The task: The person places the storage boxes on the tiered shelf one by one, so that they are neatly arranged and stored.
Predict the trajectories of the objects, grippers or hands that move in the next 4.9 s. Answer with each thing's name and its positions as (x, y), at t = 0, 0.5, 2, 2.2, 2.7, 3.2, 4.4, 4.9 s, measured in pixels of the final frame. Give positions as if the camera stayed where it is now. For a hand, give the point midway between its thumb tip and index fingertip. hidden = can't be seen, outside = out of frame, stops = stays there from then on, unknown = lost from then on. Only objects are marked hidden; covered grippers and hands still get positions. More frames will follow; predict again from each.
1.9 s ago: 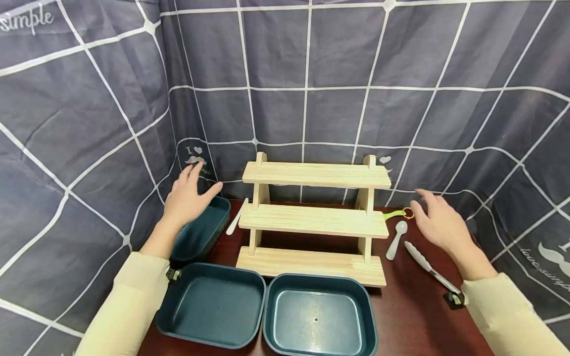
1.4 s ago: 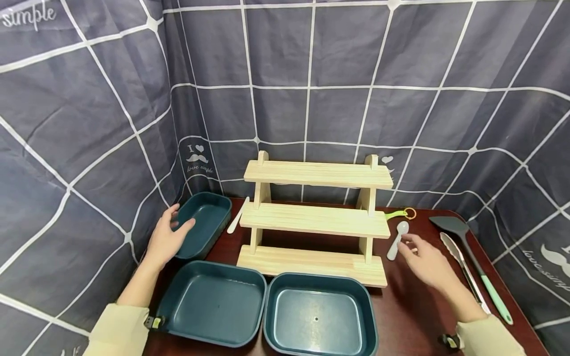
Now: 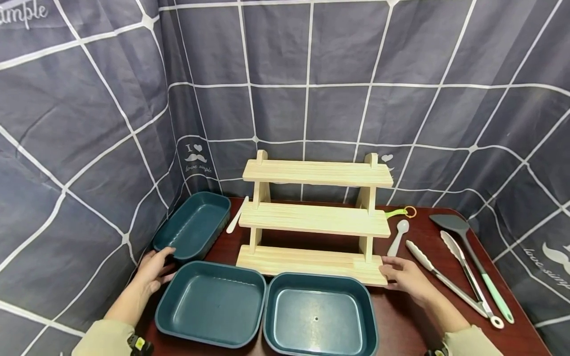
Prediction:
dark teal storage box: (192, 227) (192, 227) (192, 225) (191, 224) (192, 221) (189, 216) (186, 196) (199, 184)
left hand: (174, 247) (178, 248) (174, 248) (173, 245) (174, 241) (168, 238) (159, 218) (167, 207)

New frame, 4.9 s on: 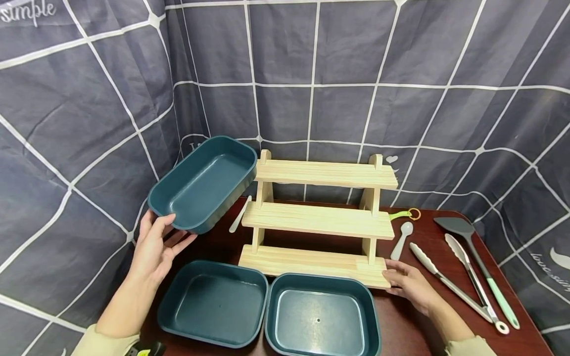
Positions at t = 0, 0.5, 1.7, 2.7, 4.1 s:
dark teal storage box: (203, 184) (226, 176) (293, 157) (321, 156) (319, 155)
left hand: (171, 205) (191, 194) (249, 160) (281, 149) (275, 144)

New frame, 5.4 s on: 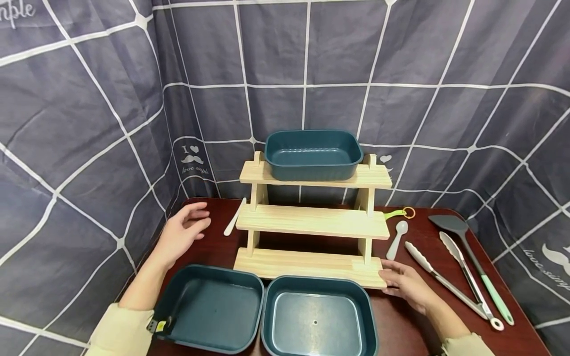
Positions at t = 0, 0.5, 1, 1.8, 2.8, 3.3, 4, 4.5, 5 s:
dark teal storage box: (210, 309) (210, 309) (210, 309) (209, 307) (206, 307) (202, 300) (211, 280) (228, 266) (253, 249)
left hand: (211, 211) (187, 247) (183, 278) (177, 288) (172, 289) (166, 283) (172, 269) (184, 256) (208, 237)

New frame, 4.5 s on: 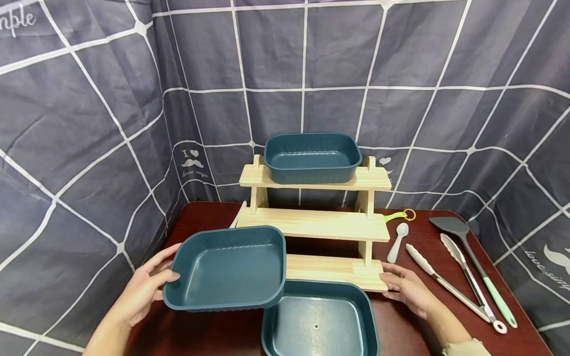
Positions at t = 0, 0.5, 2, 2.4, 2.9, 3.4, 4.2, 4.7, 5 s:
dark teal storage box: (227, 269) (253, 252) (311, 222) (313, 217) (315, 214) stops
left hand: (184, 260) (208, 241) (267, 208) (270, 202) (272, 199) (272, 197) (256, 212) (254, 252) (261, 281)

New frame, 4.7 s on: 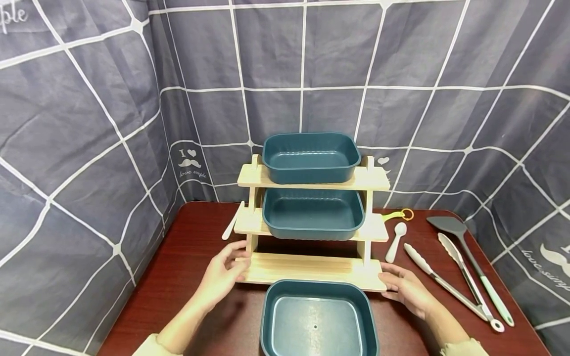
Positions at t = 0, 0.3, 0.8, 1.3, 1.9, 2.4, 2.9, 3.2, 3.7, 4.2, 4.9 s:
dark teal storage box: (318, 322) (318, 322) (318, 322) (318, 322) (318, 322) (320, 325) (320, 323) (319, 317) (318, 312) (311, 295) (311, 277)
left hand: (252, 252) (259, 281) (269, 307) (274, 317) (273, 319) (271, 318) (270, 315) (267, 311) (267, 304) (262, 288) (265, 270)

